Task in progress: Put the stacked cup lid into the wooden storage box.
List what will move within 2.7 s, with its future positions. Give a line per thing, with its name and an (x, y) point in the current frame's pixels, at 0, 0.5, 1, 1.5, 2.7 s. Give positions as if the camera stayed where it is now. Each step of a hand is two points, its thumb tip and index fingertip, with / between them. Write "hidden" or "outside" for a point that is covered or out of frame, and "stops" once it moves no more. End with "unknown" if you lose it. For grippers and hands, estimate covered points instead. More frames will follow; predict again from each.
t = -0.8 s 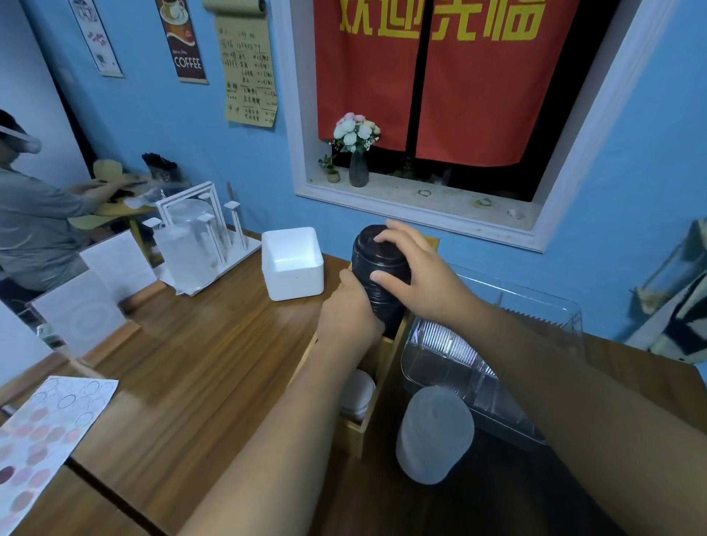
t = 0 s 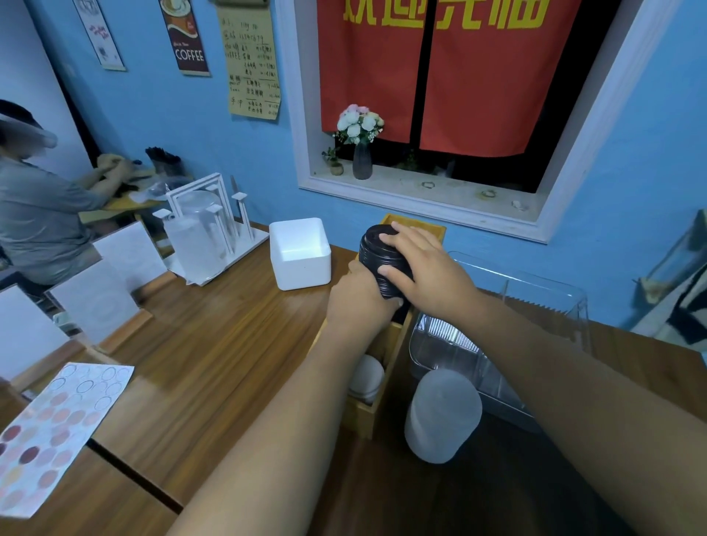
tall stack of white cup lids: (442, 416) (442, 416) (440, 415) (447, 407) (368, 339)
left hand: (398, 296)/(366, 273) (393, 307)/(363, 283) (435, 464)/(422, 408) (450, 468)/(417, 398) (373, 381)/(352, 322)
right hand: (383, 266)/(384, 235) (394, 279)/(400, 233) (445, 389)/(438, 367) (441, 446)/(449, 389) (358, 359)/(363, 311)

